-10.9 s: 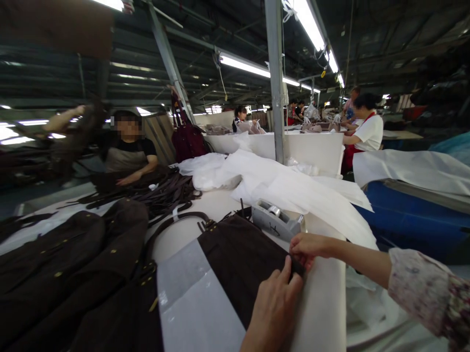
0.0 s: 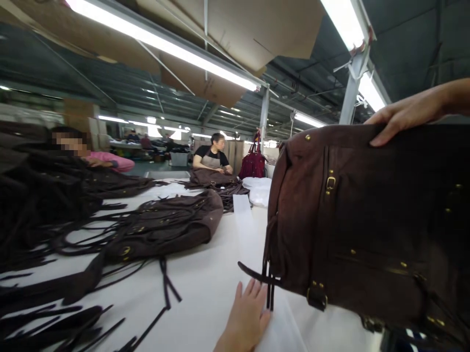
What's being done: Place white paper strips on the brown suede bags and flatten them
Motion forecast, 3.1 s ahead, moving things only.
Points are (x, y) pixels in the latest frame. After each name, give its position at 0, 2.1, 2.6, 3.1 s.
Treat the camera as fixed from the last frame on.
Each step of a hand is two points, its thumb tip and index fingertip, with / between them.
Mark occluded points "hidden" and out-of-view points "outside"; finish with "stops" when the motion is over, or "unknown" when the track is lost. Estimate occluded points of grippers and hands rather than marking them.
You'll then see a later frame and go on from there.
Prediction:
brown suede bag with brass buckles: (371, 225) (282, 172) (261, 232) (265, 265)
wide white paper strip: (253, 259) (276, 305) (266, 292) (251, 211)
left hand: (270, 313)/(270, 288) (270, 330)/(269, 297) (270, 329)/(269, 299) (276, 321)/(274, 296)
right hand: (410, 115)/(368, 139) (296, 102)/(308, 121) (285, 233)/(269, 232) (296, 273)/(280, 269)

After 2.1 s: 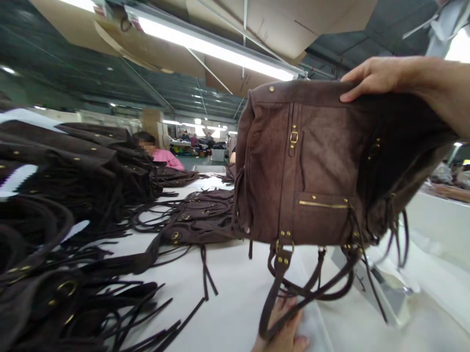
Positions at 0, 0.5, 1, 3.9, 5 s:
brown suede bag with brass buckles: (327, 166) (299, 235) (302, 271) (311, 325) (297, 286)
wide white paper strip: (312, 318) (299, 299) (283, 205) stops
left hand: (306, 344)/(304, 306) (306, 344)/(304, 307) (314, 338)/(310, 306) unknown
right hand: (361, 70)/(373, 98) (330, 242)/(310, 237) (341, 290)/(319, 279) outside (303, 302)/(298, 285)

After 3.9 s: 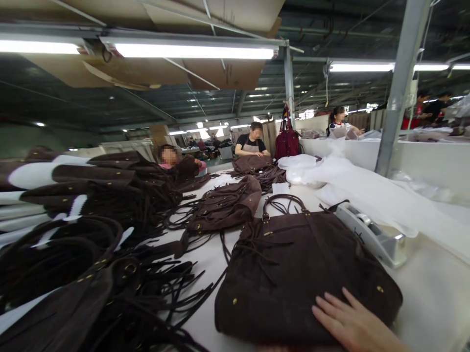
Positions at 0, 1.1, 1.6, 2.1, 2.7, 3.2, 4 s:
brown suede bag with brass buckles: (305, 274) (296, 248) (288, 232) (291, 236) (295, 232) (292, 235) (287, 221)
right hand: (342, 322)/(314, 310) (301, 259)/(297, 248) (296, 201)/(300, 200) (300, 200)/(301, 200) (296, 191)/(296, 190) (296, 203)/(298, 203) (295, 193)/(302, 179)

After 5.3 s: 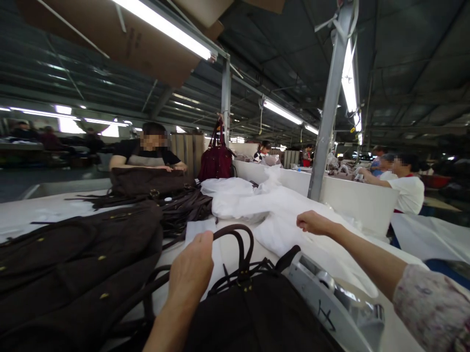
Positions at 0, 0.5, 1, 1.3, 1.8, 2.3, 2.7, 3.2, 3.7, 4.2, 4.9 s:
brown suede bag with brass buckles: (253, 315) (257, 316) (253, 317) (254, 316) (254, 317) (254, 318) (256, 319) (243, 332) (233, 340) (233, 347) outside
narrow white foam tie: hidden hidden hidden hidden hidden hidden hidden (262, 260) (212, 272) (213, 273) (190, 249)
left hand: (201, 248)/(209, 249) (201, 249)/(210, 250) (203, 248)/(209, 249) (203, 248)/(210, 249) (203, 249)/(210, 250) (200, 253)/(210, 251) (202, 252)/(210, 251) (199, 252)/(208, 251) (207, 243)/(209, 247) (207, 240)/(211, 250) (203, 244)/(205, 242)

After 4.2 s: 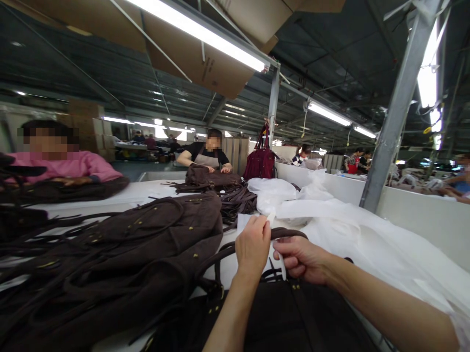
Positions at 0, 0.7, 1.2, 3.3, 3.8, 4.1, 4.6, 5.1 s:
brown suede bag with brass buckles: (290, 318) (274, 321) (277, 325) (272, 341) (258, 345) outside outside outside
wide white paper strip: (245, 222) (245, 222) (245, 222) (245, 222) (245, 222) (259, 254) outside hidden
narrow white foam tie: (278, 249) (267, 224) (264, 222) (251, 231) (251, 235) (257, 240) (272, 254) (272, 254)
left hand: (266, 224)/(267, 232) (264, 226)/(265, 224) (261, 225)/(261, 224) unknown
right hand: (272, 247)/(276, 249) (276, 240)/(266, 227) (264, 227)/(272, 236) (257, 259)/(261, 263) (256, 249)/(263, 243) (267, 253)/(267, 237) outside unknown

